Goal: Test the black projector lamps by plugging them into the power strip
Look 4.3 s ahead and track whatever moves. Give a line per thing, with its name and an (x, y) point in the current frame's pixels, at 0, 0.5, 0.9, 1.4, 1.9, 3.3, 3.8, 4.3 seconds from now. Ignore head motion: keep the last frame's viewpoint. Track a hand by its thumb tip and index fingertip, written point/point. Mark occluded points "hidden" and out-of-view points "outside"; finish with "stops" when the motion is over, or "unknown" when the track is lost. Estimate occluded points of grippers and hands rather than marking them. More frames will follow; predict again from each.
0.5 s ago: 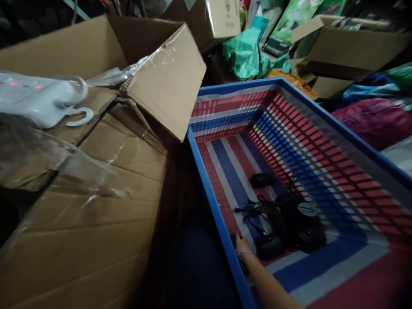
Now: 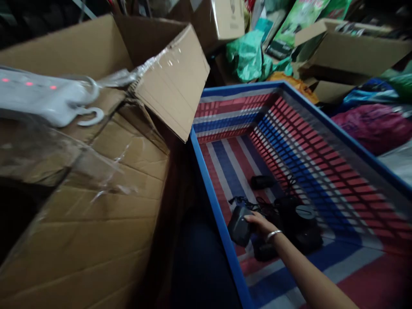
black projector lamp: (240, 225) hidden hidden outside hidden outside outside hidden
right hand: (244, 218)/(242, 216) outside unknown

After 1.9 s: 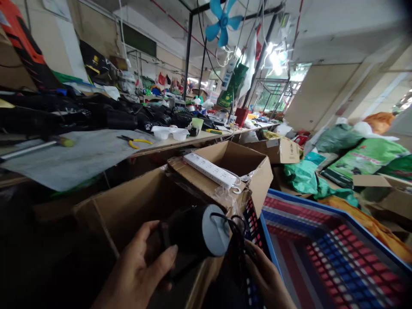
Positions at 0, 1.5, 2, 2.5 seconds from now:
black projector lamp: (196, 232) (191, 185) (193, 187) (188, 187)
left hand: (179, 240)/(167, 227) (175, 197)/(171, 193) (172, 197)/(170, 193) (171, 198)/(170, 194)
right hand: (242, 260)/(238, 246) (216, 169)/(216, 165) (216, 169)/(216, 165) unknown

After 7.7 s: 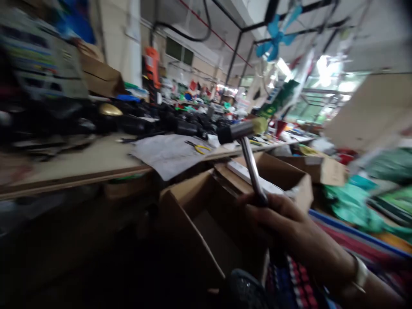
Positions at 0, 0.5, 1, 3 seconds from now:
mallet with yellow tip and black grip: (259, 191) outside hidden hidden
right hand: (249, 210)/(244, 205) outside unknown

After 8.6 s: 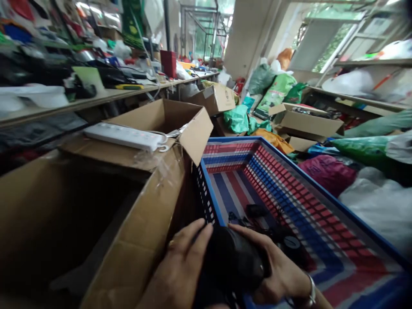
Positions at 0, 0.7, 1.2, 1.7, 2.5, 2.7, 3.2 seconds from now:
black projector lamp: (233, 259) (177, 290) (174, 277) (126, 257) (54, 180) (86, 177) (95, 178)
right hand: (253, 295)/(234, 226) outside/(197, 243) (176, 301)/(198, 240) unknown

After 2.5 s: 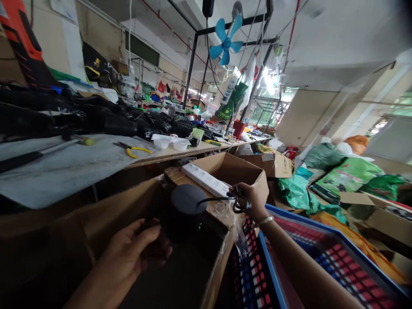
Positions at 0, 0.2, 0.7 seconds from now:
left hand: (167, 229)/(158, 226) (172, 220)/(165, 221) (173, 221)/(169, 222)
right hand: (234, 194)/(231, 193) (230, 182)/(229, 184) (227, 185)/(224, 186)

